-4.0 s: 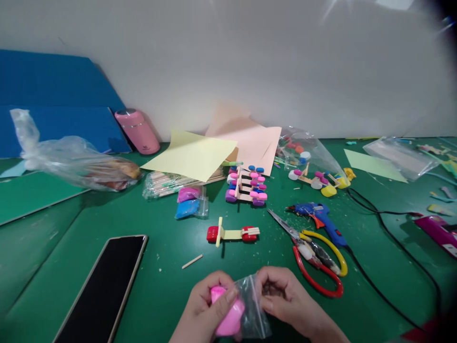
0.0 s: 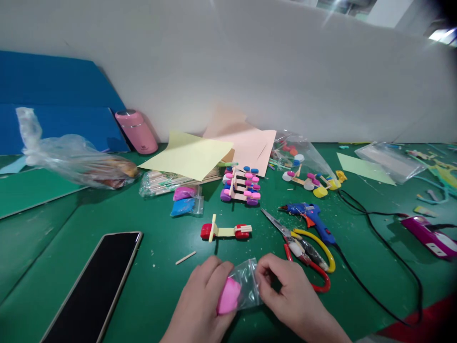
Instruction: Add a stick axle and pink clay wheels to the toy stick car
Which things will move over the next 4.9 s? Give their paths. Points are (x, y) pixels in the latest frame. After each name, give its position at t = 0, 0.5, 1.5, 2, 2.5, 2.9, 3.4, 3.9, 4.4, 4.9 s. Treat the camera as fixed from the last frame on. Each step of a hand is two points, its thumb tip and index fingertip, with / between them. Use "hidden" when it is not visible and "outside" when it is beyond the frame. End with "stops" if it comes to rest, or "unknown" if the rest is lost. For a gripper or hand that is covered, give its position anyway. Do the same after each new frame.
small plastic bag of pink clay: (235, 291) (232, 290) (233, 289) (231, 275) (229, 275) (229, 279) (222, 279) (227, 274) stops
left hand: (227, 294)/(238, 273) (228, 290)/(235, 273) (226, 289)/(233, 272) (236, 297)/(226, 247) (227, 269)/(227, 258) (230, 275)/(228, 267) (218, 267)/(220, 254) (225, 283)/(223, 249) (228, 283)/(226, 255) (225, 271)/(227, 258)
right hand: (260, 280)/(260, 286) (252, 289)/(240, 286) (250, 284)/(236, 290) (245, 279)/(232, 264) (241, 288)/(232, 266) (238, 289)/(224, 273) (235, 294)/(222, 273) (237, 287)/(230, 262) stops

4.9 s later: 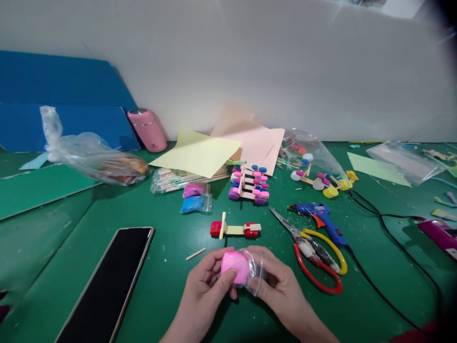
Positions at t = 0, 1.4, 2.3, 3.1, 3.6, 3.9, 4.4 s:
small plastic bag of pink clay: (239, 269) (248, 261) (248, 270) (250, 310) (252, 308) (244, 290) (248, 291)
left hand: (237, 268)/(237, 255) (233, 263)/(237, 266) (223, 267)/(227, 284) (234, 305)/(244, 304) (231, 322)/(243, 310) (223, 311)/(238, 299) (226, 317)/(241, 306)
right hand: (250, 282)/(241, 259) (253, 271)/(248, 252) (261, 293)/(256, 263) (246, 277)/(242, 286) (254, 274)/(260, 284) (250, 254)/(257, 269) (246, 263)/(251, 272)

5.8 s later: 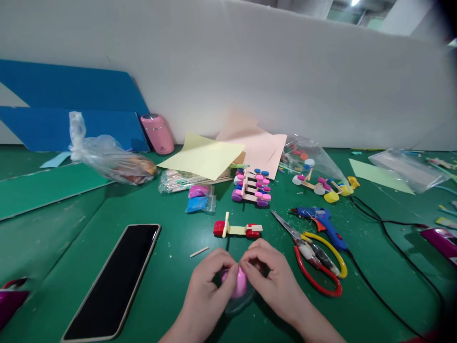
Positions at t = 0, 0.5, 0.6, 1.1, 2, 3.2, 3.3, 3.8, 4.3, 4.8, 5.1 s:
small plastic bag of pink clay: (239, 286) (238, 283) (238, 284) (241, 280) (239, 284) (236, 273) (240, 279) (231, 272) (227, 262) (227, 267) (236, 272)
left hand: (238, 266)/(238, 283) (240, 262)/(240, 276) (239, 262)/(238, 278) (238, 267)/(241, 275) (247, 273)/(241, 281) (235, 258)/(242, 261) (237, 259)/(245, 264) (227, 251)/(228, 262) (220, 253)/(223, 255) (220, 254)/(227, 274) (230, 262)/(236, 278)
right hand: (243, 264)/(242, 272) (243, 264)/(243, 270) (243, 265)/(242, 273) (244, 258)/(244, 269) (244, 258)/(246, 270) (245, 255)/(242, 248) (244, 256)/(243, 261) (259, 250)/(252, 250) (248, 270)/(242, 260) (241, 279)/(235, 254) (248, 277)/(243, 265)

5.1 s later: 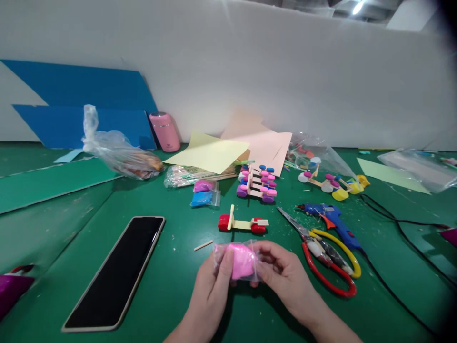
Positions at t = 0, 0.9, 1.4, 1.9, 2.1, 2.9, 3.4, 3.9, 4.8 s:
small plastic bag of pink clay: (241, 262) (247, 269) (249, 272) (246, 269) (247, 267) (248, 264) (247, 263) (247, 269) (236, 260)
small piece of pink clay: hidden hidden hidden hidden hidden hidden hidden (260, 264) (261, 246)
left hand: (235, 252)/(241, 268) (235, 269)/(247, 246) (233, 266)/(248, 245) (240, 277)/(241, 249) (254, 291)/(243, 252) (252, 285)/(247, 267) (255, 288)/(245, 264) (254, 278)/(256, 274) (234, 264)/(238, 269)
right hand: (254, 267)/(248, 256) (252, 279)/(249, 278) (251, 286)/(248, 280) (261, 278)/(260, 277) (262, 275)/(260, 275) (255, 279)/(249, 263) (256, 265)/(255, 269) (255, 268)/(255, 272) (261, 248)/(259, 251)

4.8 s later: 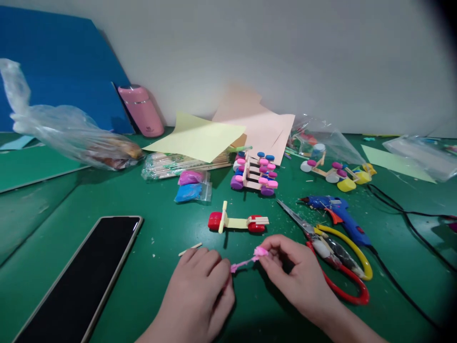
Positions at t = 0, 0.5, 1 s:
small plastic bag of pink clay: (230, 272) (207, 269) (189, 279)
left hand: (227, 276)/(233, 280) (222, 297)/(214, 246) (266, 257)/(269, 246)
right hand: (261, 256)/(259, 258) (267, 256)/(262, 250) (271, 276)/(264, 233)

